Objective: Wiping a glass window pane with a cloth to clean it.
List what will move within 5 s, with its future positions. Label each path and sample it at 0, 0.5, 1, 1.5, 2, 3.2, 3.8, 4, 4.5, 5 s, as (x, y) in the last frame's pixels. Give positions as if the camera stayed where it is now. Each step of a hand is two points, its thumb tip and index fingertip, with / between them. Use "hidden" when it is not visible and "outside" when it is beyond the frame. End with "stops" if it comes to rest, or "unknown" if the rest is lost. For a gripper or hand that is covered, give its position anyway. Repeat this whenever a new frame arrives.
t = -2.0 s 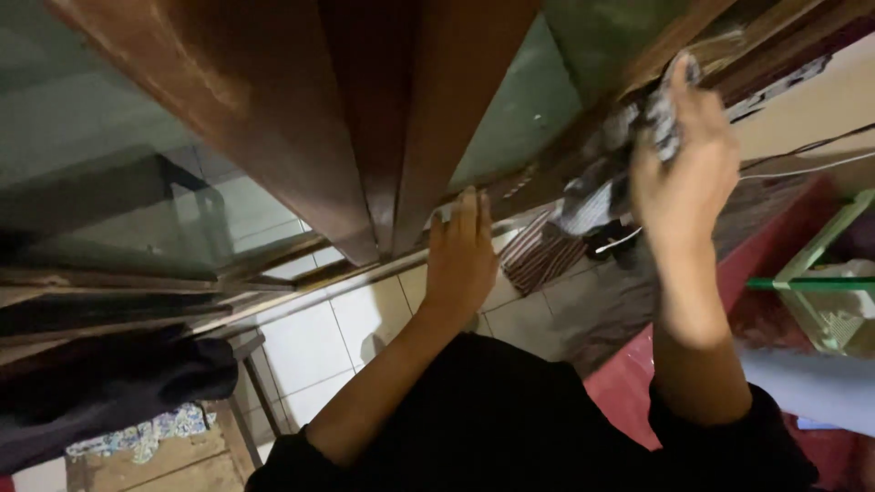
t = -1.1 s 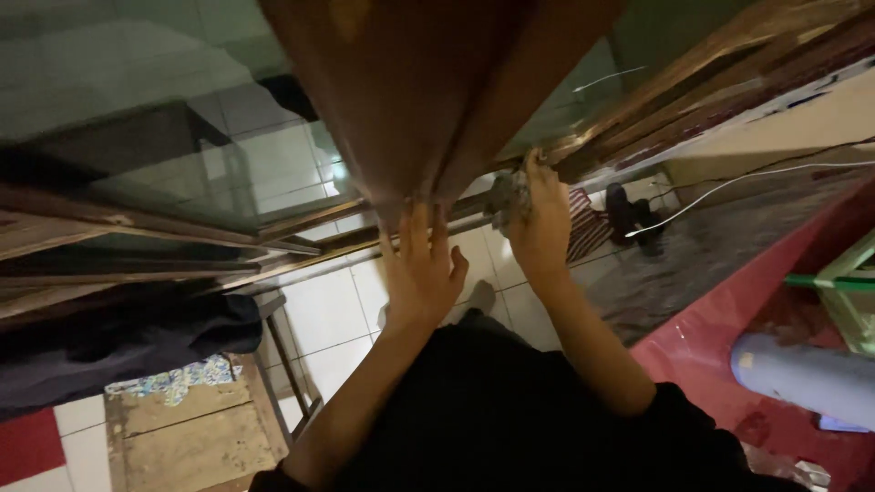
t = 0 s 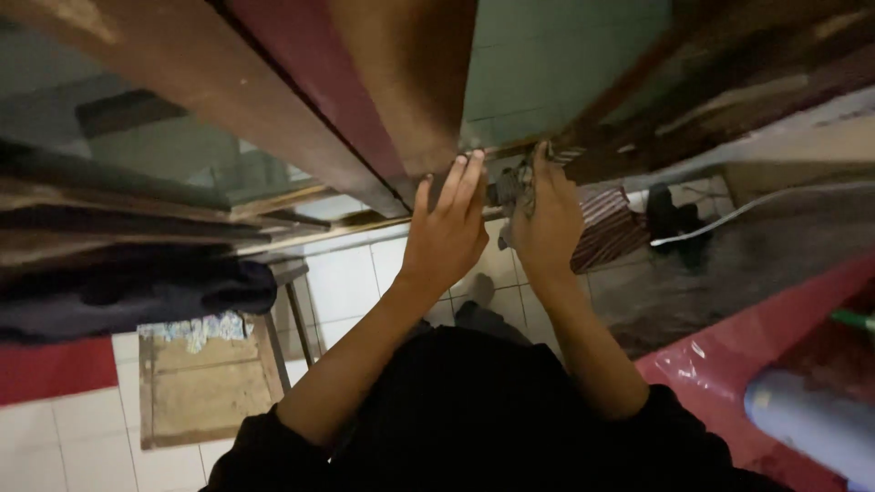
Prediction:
grey checkered cloth: (520, 184) (535, 200) (394, 238) (365, 219) (375, 224) (356, 238) (360, 240) (356, 243) (444, 289) (490, 259)
left hand: (473, 222)/(475, 175) (404, 253)/(388, 204) (366, 241)/(346, 191) (349, 255)/(337, 202) (349, 259)/(336, 205) (337, 251)/(339, 224) (336, 257)/(332, 218) (341, 261)/(335, 220) (397, 264)/(409, 244) (478, 264)/(492, 234)
right hand: (532, 192)/(544, 146) (549, 199)/(563, 151) (414, 228)/(430, 178) (387, 228)/(388, 178) (391, 230)/(403, 181) (363, 234)/(374, 187) (373, 241)/(379, 191) (372, 246)/(373, 194) (473, 265)/(477, 258) (469, 273)/(489, 246)

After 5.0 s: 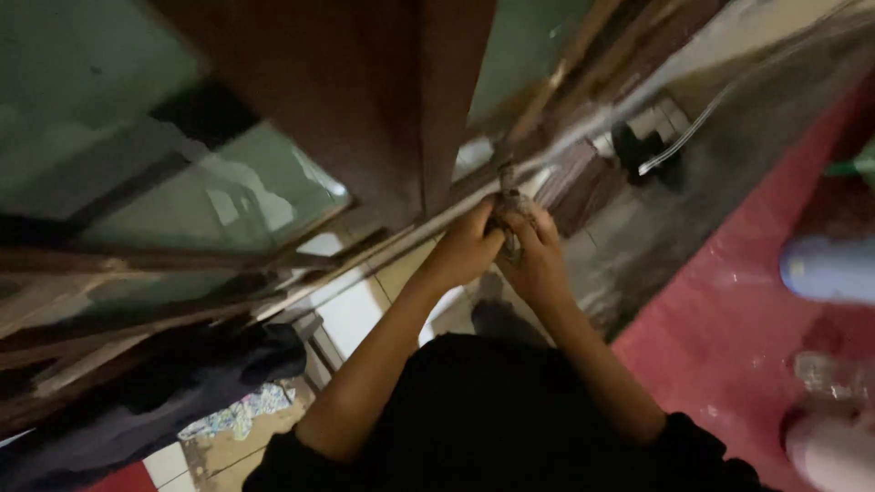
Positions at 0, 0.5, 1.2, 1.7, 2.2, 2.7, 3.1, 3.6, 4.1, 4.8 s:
grey checkered cloth: (510, 219) (462, 159) (455, 167) (471, 185) (510, 112) (505, 122) (482, 149) (470, 40) (514, 109) (489, 72)
left hand: (501, 227)/(502, 197) (429, 230)/(401, 182) (432, 218)/(418, 158) (435, 228)/(419, 170) (440, 215)/(425, 172) (446, 213)/(431, 171) (446, 219)/(441, 171) (425, 214)/(421, 175) (431, 188)/(415, 139) (425, 207)/(400, 163)
right hand: (494, 241)/(505, 206) (457, 188)/(463, 135) (453, 198)/(454, 143) (483, 180)/(508, 139) (481, 121)/(520, 81) (497, 127)/(525, 103) (489, 148)/(508, 124) (443, 91)/(470, 30) (498, 129)/(518, 86) (456, 127)/(432, 94)

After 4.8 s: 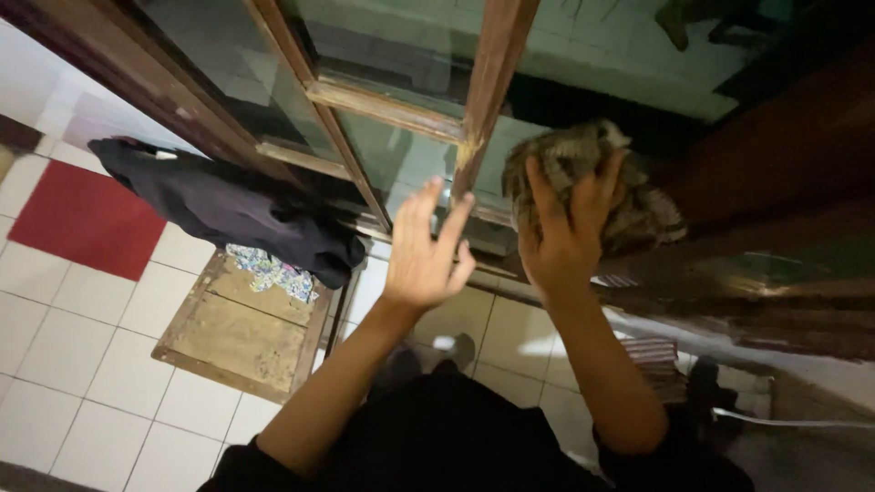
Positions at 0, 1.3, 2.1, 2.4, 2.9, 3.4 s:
grey checkered cloth: (585, 184) (336, 172) (188, 158) (188, 149) (170, 156) (195, 170)
left hand: (462, 242)/(466, 195) (271, 199)/(243, 144) (164, 177)/(139, 126) (172, 178)/(151, 130) (164, 176)/(150, 129) (160, 180)/(148, 130)
right hand: (532, 205)/(527, 166) (326, 188)/(327, 152) (199, 170)/(182, 135) (198, 172)/(185, 137) (182, 173)/(165, 139) (205, 177)/(192, 145)

